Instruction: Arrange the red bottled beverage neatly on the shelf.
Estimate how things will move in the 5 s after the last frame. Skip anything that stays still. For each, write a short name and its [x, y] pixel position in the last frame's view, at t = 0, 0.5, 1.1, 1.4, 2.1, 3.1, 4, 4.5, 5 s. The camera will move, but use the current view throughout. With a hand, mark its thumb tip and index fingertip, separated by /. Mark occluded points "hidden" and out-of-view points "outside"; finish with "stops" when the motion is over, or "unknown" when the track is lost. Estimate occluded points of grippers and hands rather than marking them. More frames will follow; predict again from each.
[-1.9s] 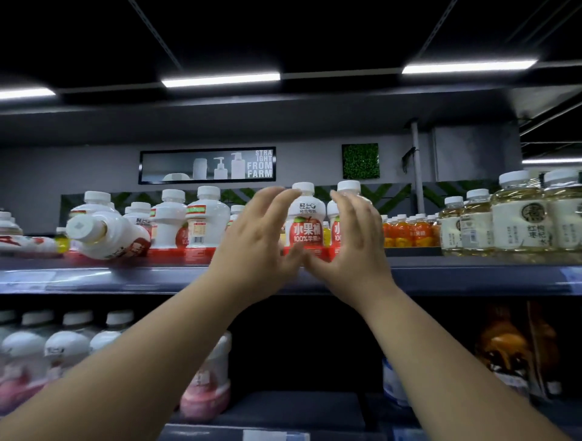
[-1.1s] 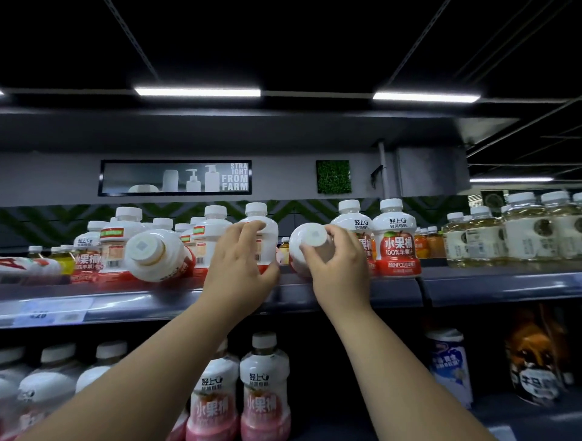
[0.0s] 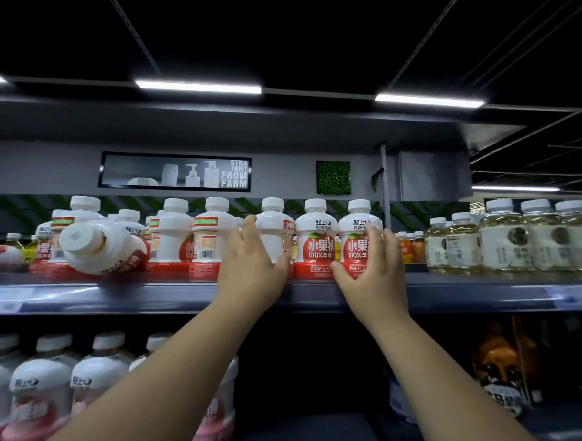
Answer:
white and red juice bottle: [214, 238] [214, 238] [214, 238] [214, 238] [214, 238] [200, 236] [204, 236] [203, 236] [222, 237]
white and red juice bottle: [172, 238] [172, 238] [172, 238] [172, 238] [172, 238] [159, 236] [163, 237] [161, 237] [175, 236]
left hand: [284, 249]/[251, 213] [295, 254]/[246, 217] [295, 261]/[253, 229] [284, 259]/[258, 229] [170, 278]/[163, 241] [164, 248]/[139, 209] [176, 250]/[136, 206] [174, 249]/[146, 226] [186, 249]/[157, 232]
right hand: [333, 262]/[367, 225] [350, 257]/[386, 221] [356, 254]/[383, 237] [357, 255]/[383, 238] [193, 268]/[217, 228] [178, 247]/[232, 216] [176, 249]/[238, 214] [172, 249]/[222, 235] [198, 250]/[244, 235]

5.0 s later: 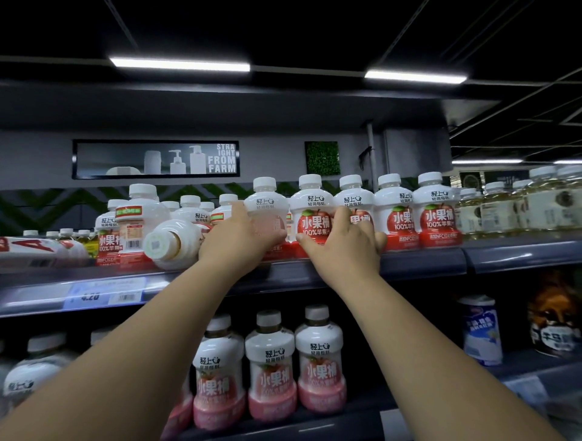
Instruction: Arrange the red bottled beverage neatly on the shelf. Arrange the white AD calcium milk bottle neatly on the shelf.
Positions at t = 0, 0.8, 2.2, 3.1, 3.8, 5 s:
white and red juice bottle: [175, 244] hidden [195, 224] [200, 221] [223, 221] [223, 221]
white and red juice bottle: [138, 225] [138, 225] [142, 227] [149, 225] [177, 224] [173, 224]
left hand: [286, 229]/[248, 215] [252, 227]/[234, 185] [150, 240]/[109, 218] [148, 243]/[126, 226] [180, 239]/[169, 237] outside
right hand: [300, 229]/[337, 213] [262, 245]/[278, 225] [155, 235]/[211, 193] [169, 231]/[215, 189] [212, 246]/[246, 209] outside/[10, 233]

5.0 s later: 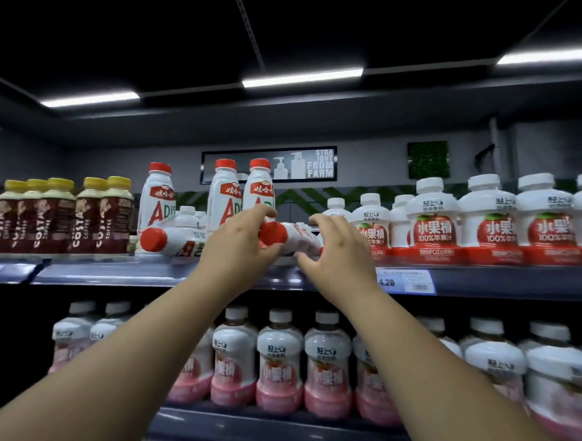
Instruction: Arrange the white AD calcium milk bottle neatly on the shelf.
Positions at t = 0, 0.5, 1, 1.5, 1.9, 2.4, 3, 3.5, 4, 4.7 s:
white AD calcium milk bottle: [294, 238] [301, 204] [317, 207] [309, 209] [304, 209] [309, 209] stops
white AD calcium milk bottle: [259, 200] [259, 200] [259, 206] [260, 207] [270, 208] [276, 208] stops
white AD calcium milk bottle: [176, 243] [176, 243] [176, 243] [176, 243] [176, 243] [176, 243] [176, 243] [176, 243] [187, 223] [199, 205]
left hand: [281, 243]/[274, 213] [276, 189]/[260, 161] [270, 234]/[256, 196] [269, 234]/[254, 198] [284, 237]/[257, 203] [286, 237]/[262, 208] [287, 240]/[267, 216] [177, 254]/[148, 222] [161, 211]/[153, 190] [178, 178]/[184, 191]
right hand: [297, 253]/[311, 222] [284, 215]/[298, 199] [307, 198]/[318, 201] [286, 234]/[319, 213] [282, 235]/[315, 210] [291, 236]/[325, 205] [295, 233]/[330, 202] [228, 242]/[242, 216] [207, 239]/[242, 218] [206, 235]/[241, 206]

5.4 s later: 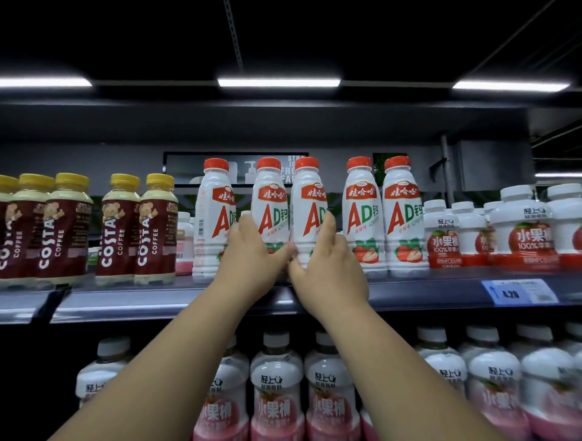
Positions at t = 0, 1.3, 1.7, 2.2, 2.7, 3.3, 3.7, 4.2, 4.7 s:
white AD calcium milk bottle: [309, 215] [321, 214] stops
white AD calcium milk bottle: [269, 216] [281, 216] stops
white AD calcium milk bottle: [215, 219] [215, 219] [215, 219] [224, 219] [243, 218] stops
left hand: [291, 242]/[261, 222] [295, 247]/[279, 223] [267, 253]/[243, 217] [244, 255]/[205, 223] [265, 249]/[229, 223] [252, 254]/[215, 208] [129, 264]/[106, 220] [84, 274]/[81, 234] [103, 273]/[106, 238]
right hand: [291, 248]/[333, 210] [304, 252]/[339, 233] [308, 264]/[334, 246] [308, 266]/[327, 245] [318, 252]/[359, 207] [306, 260]/[334, 217] [152, 264]/[177, 219] [134, 255]/[165, 219] [123, 256]/[161, 215]

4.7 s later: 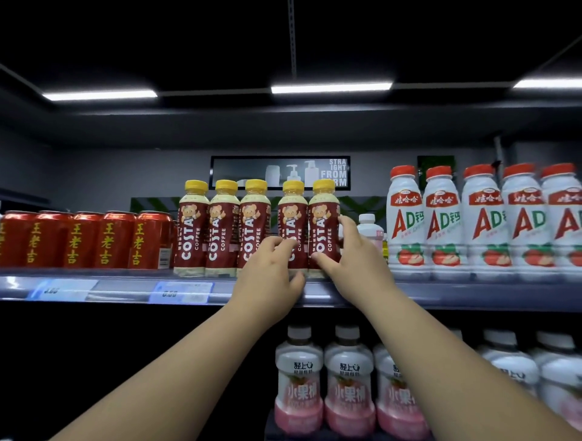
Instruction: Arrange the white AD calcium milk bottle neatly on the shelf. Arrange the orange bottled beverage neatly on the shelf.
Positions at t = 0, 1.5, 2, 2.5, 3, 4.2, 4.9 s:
left hand: [303, 266]/[296, 235] outside/[300, 426] unknown
right hand: [312, 252]/[337, 216] outside/[449, 427] unknown

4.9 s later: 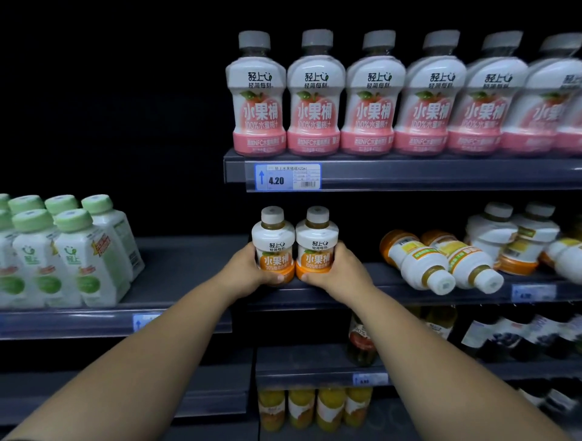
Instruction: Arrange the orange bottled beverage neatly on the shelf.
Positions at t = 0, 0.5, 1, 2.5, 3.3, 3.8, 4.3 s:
white and orange juice bottle: [416, 261] [416, 261] [414, 261] [365, 244] [355, 243] stops
white and orange juice bottle: [460, 260] [460, 260] [464, 261] [410, 243] [394, 243] stops
left hand: [284, 281]/[276, 247] [307, 272]/[289, 251] [429, 302]/[423, 256] [384, 263]/[362, 242] [360, 277]/[345, 256] [473, 274]/[455, 251] [513, 253]/[465, 229]
right hand: [296, 278]/[322, 249] [335, 264]/[359, 236] [477, 280]/[507, 266] [413, 267]/[424, 242] [387, 275]/[405, 250] [485, 262]/[504, 244] [510, 248]/[549, 231]

